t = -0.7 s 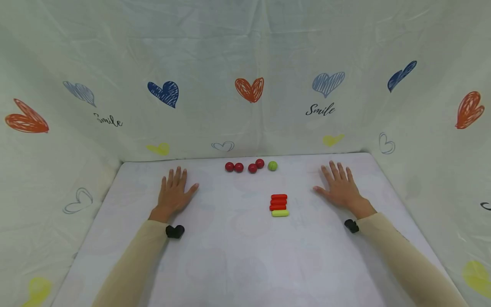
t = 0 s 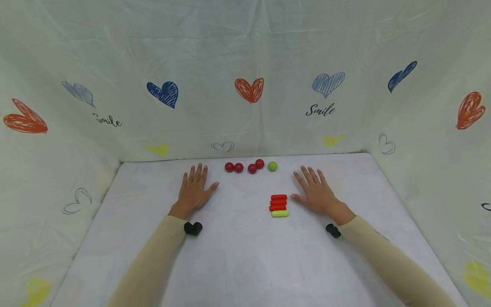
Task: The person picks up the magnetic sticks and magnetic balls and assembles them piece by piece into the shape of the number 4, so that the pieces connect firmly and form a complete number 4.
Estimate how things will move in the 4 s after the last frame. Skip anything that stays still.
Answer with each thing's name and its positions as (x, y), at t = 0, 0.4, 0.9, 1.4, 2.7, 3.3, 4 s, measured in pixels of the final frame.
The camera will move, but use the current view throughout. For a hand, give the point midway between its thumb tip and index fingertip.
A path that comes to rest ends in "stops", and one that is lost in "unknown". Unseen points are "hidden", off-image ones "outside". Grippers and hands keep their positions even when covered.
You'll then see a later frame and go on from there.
red magnetic ball: (229, 167) (229, 167) (229, 167) (229, 167) (226, 177) (231, 187) (236, 195)
red magnetic stick: (279, 197) (279, 197) (279, 197) (279, 197) (280, 194) (273, 191) (260, 194)
left hand: (207, 176) (220, 175) (227, 172) (230, 171) (225, 177) (230, 188) (236, 196)
right hand: (293, 186) (284, 188) (280, 190) (278, 194) (281, 196) (274, 193) (260, 195)

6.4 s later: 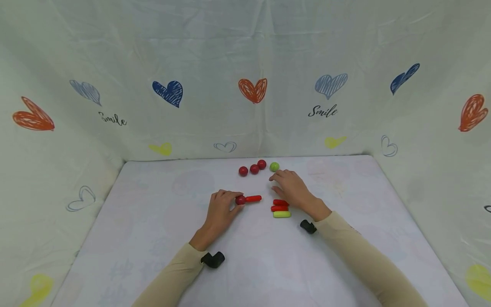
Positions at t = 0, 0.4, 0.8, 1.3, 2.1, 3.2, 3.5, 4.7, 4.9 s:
red magnetic ball: (262, 165) (262, 165) (262, 165) (261, 166) (265, 169) (266, 195) (264, 196) (261, 198) (260, 198)
right hand: (269, 187) (273, 179) (264, 170) (259, 168) (262, 171) (264, 197) (262, 198) (259, 200) (257, 201)

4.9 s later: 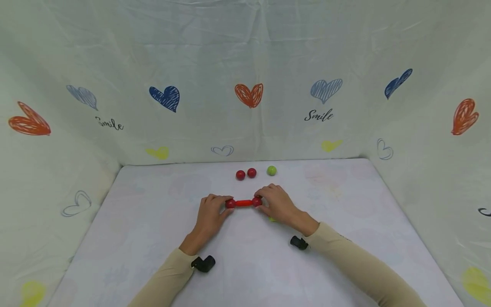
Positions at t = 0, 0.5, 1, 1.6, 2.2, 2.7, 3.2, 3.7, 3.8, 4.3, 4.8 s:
red magnetic ball: (257, 201) (251, 208) (239, 218) (227, 223) stops
red magnetic stick: (243, 203) (238, 205) (232, 208) stops
red magnetic stick: (277, 206) (277, 206) (277, 206) (277, 206) (277, 206) (277, 206) (277, 205) (267, 206) (262, 208) (246, 218) (242, 220)
left hand: (230, 206) (225, 204) (223, 200) (223, 198) (226, 214) (228, 223) stops
right hand: (254, 204) (247, 211) (238, 220) (231, 225) (263, 207) (276, 205) (277, 207) (266, 209) (261, 211) (244, 222) (240, 223)

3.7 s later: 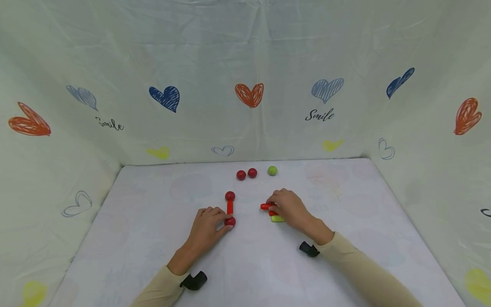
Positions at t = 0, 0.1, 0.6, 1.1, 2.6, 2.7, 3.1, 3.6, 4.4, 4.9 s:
red magnetic ball: (252, 173) (252, 173) (252, 173) (252, 173) (252, 173) (252, 173) (253, 176) (256, 186) (259, 211) (259, 218)
red magnetic stick: (268, 206) (263, 209) (247, 219) stops
right hand: (267, 209) (262, 212) (245, 222) (240, 223) (249, 179) (248, 178) (250, 179) (253, 188) (255, 216) (254, 222)

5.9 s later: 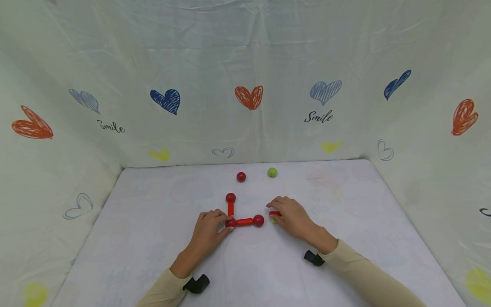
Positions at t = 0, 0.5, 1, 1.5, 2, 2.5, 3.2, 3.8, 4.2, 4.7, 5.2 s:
red magnetic stick: (275, 213) (275, 213) (274, 211) (271, 204) (267, 203) (261, 204) (258, 205) stops
left hand: (230, 226) (230, 226) (230, 226) (230, 226) (230, 226) (230, 226) (230, 226) (230, 226) (239, 224) (256, 224) (258, 222)
right hand: (267, 215) (273, 214) (270, 215) (268, 207) (263, 201) (258, 201) (255, 204) (255, 205) (257, 203) (252, 187) (240, 177)

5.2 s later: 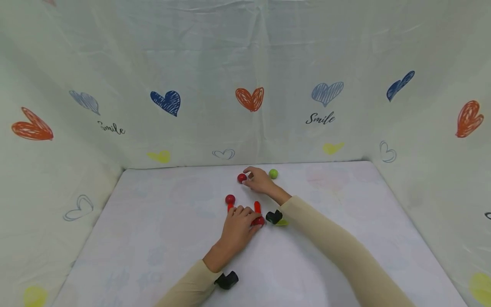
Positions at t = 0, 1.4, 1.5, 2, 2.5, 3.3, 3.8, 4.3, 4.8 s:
red magnetic ball: (242, 178) (255, 190) (256, 192) (257, 197) stops
yellow-green magnetic stick: (282, 223) (282, 223) (282, 223) (282, 223) (282, 223) (281, 222) (273, 233) (266, 239) (264, 239)
right hand: (241, 179) (251, 190) (252, 191) (254, 196) (258, 198) (274, 226) (268, 232) (263, 238) (262, 238)

